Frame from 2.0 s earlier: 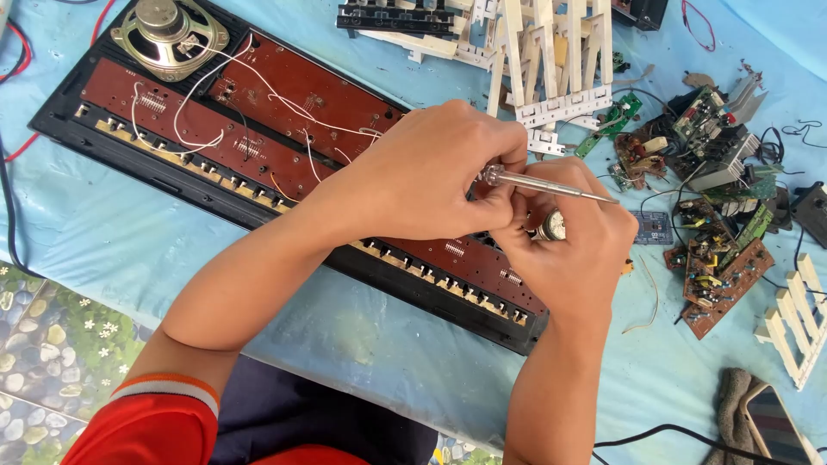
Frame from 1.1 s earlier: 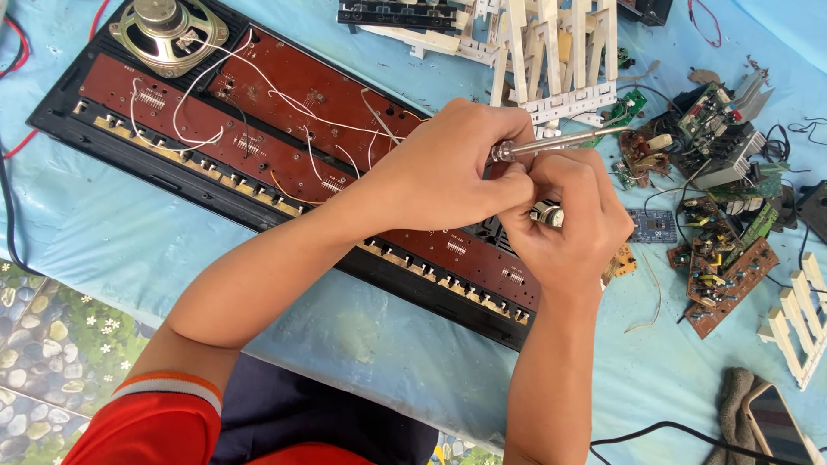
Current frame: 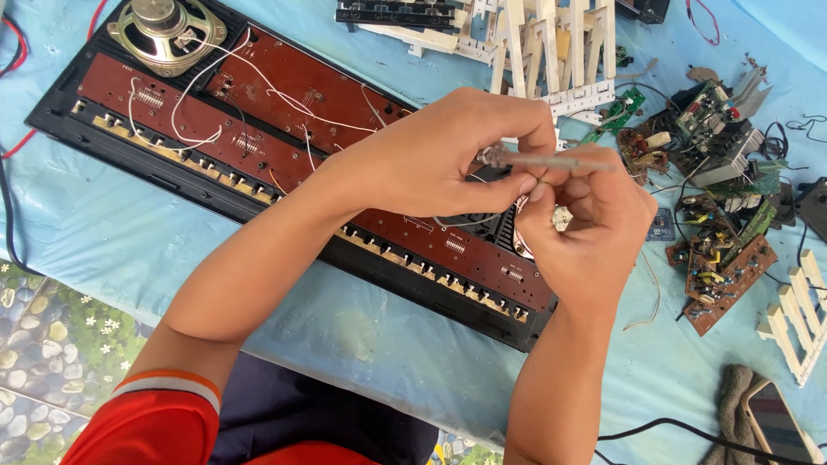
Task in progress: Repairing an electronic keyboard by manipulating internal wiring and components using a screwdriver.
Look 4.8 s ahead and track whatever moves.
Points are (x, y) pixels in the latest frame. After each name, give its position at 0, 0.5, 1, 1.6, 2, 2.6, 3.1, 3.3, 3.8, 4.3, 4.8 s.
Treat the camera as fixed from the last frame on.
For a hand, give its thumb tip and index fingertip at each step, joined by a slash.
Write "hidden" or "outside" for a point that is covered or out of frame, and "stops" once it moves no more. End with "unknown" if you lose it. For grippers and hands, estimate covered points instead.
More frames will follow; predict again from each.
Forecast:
clear-handled screwdriver: (530, 159) (525, 202) (519, 223) (521, 212) (526, 227) (522, 231) (521, 234) (520, 233) (521, 230) (521, 230) (520, 204)
gray ribbon wire: (476, 222) (489, 233) (459, 239) (476, 226) (475, 240) (484, 255) (482, 257) (482, 258) (484, 265) (485, 275) (482, 268)
left hand: (533, 181)/(521, 178) (500, 194)/(517, 183) (484, 205)/(508, 193) (490, 192)/(506, 187) (494, 207)/(511, 189) (494, 207)/(510, 195) (491, 211)/(509, 194) (493, 209)/(508, 194) (491, 215)/(511, 195) (501, 218)/(522, 199) (496, 198)/(511, 176)
right hand: (543, 186)/(532, 167) (541, 182)/(541, 193) (534, 196)/(522, 198) (527, 192)/(525, 197) (541, 195)/(532, 205) (543, 198)/(540, 217) (541, 197)/(540, 219) (540, 196)/(543, 219) (538, 197)/(546, 218) (544, 204)/(549, 221) (530, 193)/(537, 201)

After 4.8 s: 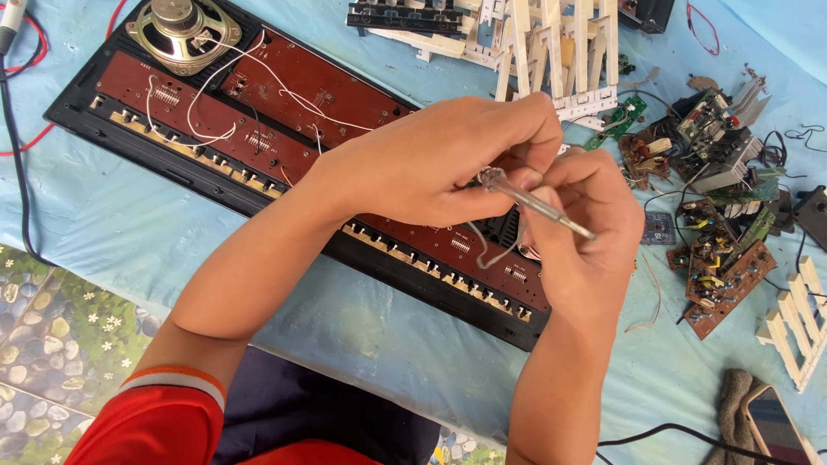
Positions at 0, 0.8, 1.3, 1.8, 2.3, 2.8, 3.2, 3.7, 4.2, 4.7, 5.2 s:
clear-handled screwdriver: (527, 199) (523, 118) (522, 109) (521, 94) (515, 84) (487, 49) (461, 34) (469, 43) (448, 43) (437, 47) (422, 44)
gray ribbon wire: (490, 261) (494, 214) (493, 214) (494, 210) (496, 211) (494, 207) (491, 210) (511, 206) (605, 212) (562, 205) (542, 177)
left hand: (504, 193)/(519, 171) (556, 155)/(540, 147) (548, 125)/(509, 141) (547, 124)/(519, 141) (540, 101)/(545, 127) (524, 65)/(472, 99) (514, 59)/(541, 64) (519, 62)/(479, 88) (522, 60)/(512, 78) (503, 46)/(497, 58) (490, 40)/(498, 20)
right hand: (537, 189)/(543, 197) (544, 167)/(544, 180) (540, 170)/(542, 171) (544, 163)/(543, 165) (540, 161)/(538, 162) (539, 162)/(537, 163) (558, 156)/(555, 156) (635, 158)/(631, 157) (724, 186)/(712, 174) (715, 194)/(700, 180) (718, 200)/(705, 186)

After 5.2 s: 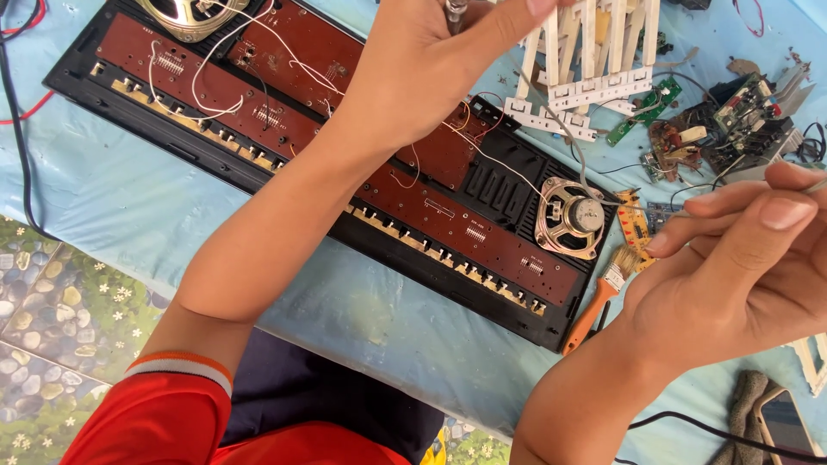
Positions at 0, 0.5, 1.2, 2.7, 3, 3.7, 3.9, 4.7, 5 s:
clear-handled screwdriver: (455, 10) hidden hidden hidden (467, 21) (537, 36) (537, 35) (513, 30) (503, 28)
gray ribbon wire: (581, 171) (590, 180) (628, 162) (534, 174) (511, 200) (490, 208) (494, 201) (512, 192) (521, 167)
right hand: (790, 206)/(770, 188) (821, 244)/(786, 209) (804, 307)/(739, 287) (728, 180)/(730, 139) (739, 187)/(698, 122) (614, 154)/(595, 173) (636, 155)/(612, 174) (672, 159)/(643, 190) (666, 147)/(643, 157)

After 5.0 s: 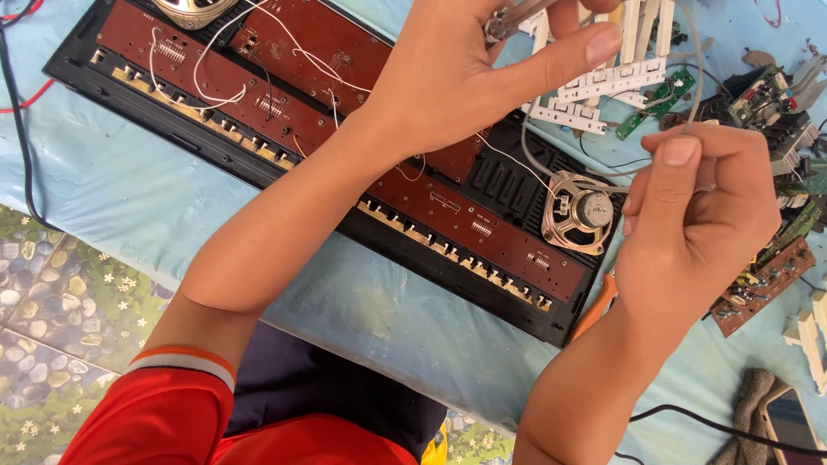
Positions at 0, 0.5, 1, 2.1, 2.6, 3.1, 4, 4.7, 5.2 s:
clear-handled screwdriver: (519, 13) (604, 107) (593, 53) (537, 33) (550, 39) (560, 41) (567, 45) (593, 66) (587, 56)
gray ribbon wire: (532, 160) (568, 48) (566, 141) (560, 140) (514, 189) (552, 163) (588, 141) (606, 97) (608, 93)
left hand: (600, 43)/(570, 42) (624, 149)/(604, 151) (621, 77)/(538, 104) (608, 61)/(601, 77) (624, 91)/(600, 104) (625, 81)/(608, 105) (622, 89)/(590, 127) (624, 146)/(610, 139) (627, 130)/(594, 139)
right hand: (686, 141)/(659, 151) (609, 140)/(596, 143) (663, 152)/(692, 134) (672, 157)/(654, 109) (632, 136)/(633, 135) (622, 147)/(620, 140) (586, 153)/(594, 145) (606, 146)/(610, 156) (611, 146)/(616, 153)

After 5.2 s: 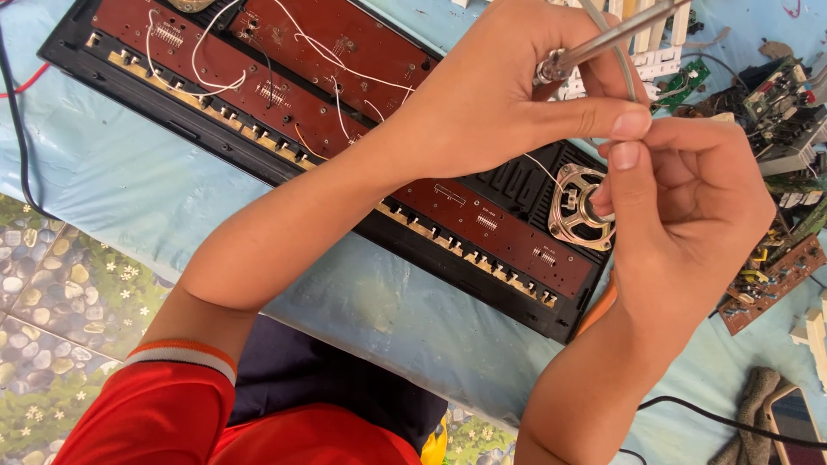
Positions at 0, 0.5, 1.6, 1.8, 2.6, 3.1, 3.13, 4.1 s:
clear-handled screwdriver: (607, 39) (606, 40) (611, 45) (594, 31) (570, 28) (581, 35) (582, 35) (573, 35)
gray ribbon wire: (627, 80) (627, 77) (632, 120) (626, 119) (639, 113) stops
left hand: (649, 119)/(611, 129) (646, 98)/(611, 127) (649, 74)/(595, 130) (643, 72)/(620, 96) (627, 53)/(632, 91) (634, 62)/(635, 108) (635, 63)/(632, 109) (628, 57)/(625, 93)
right hand: (627, 137)/(632, 145) (625, 140)/(623, 143) (616, 138)/(602, 128) (614, 140)/(604, 113) (643, 166)/(596, 156) (602, 161)/(585, 148) (600, 158)/(587, 144) (596, 162)/(584, 157)

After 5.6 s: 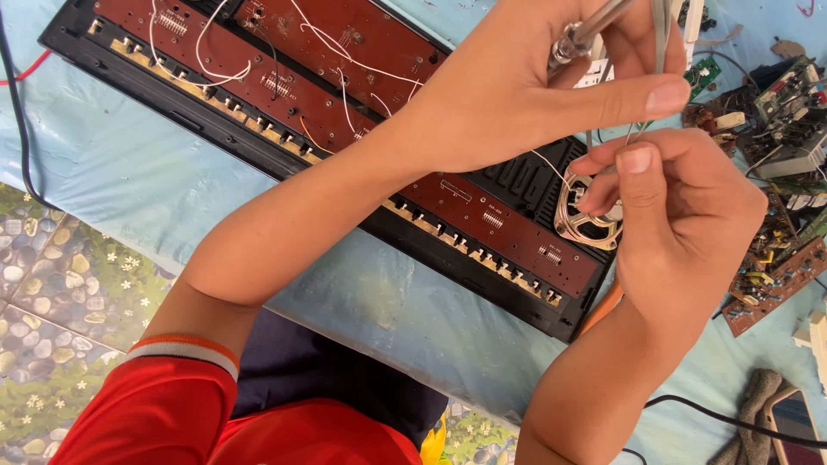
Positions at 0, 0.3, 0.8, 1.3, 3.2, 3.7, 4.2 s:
clear-handled screwdriver: (592, 26) (591, 26) (588, 23) (647, 52) (523, 8) (528, 23) (532, 12)
gray ribbon wire: (656, 71) (638, 105) (640, 114) (634, 117) (549, 145) (552, 188) (557, 159)
left hand: (675, 94)/(658, 82) (660, 58)/(616, 82) (671, 76)/(612, 89) (668, 79)/(581, 104) outside/(609, 50) (626, 19)/(658, 44) (643, 20)/(631, 65)
right hand: (640, 141)/(606, 162) (624, 147)/(601, 167) (628, 143)/(605, 138) (617, 141)/(606, 164) (662, 153)/(613, 159) (657, 153)/(639, 147) (633, 153)/(629, 131)

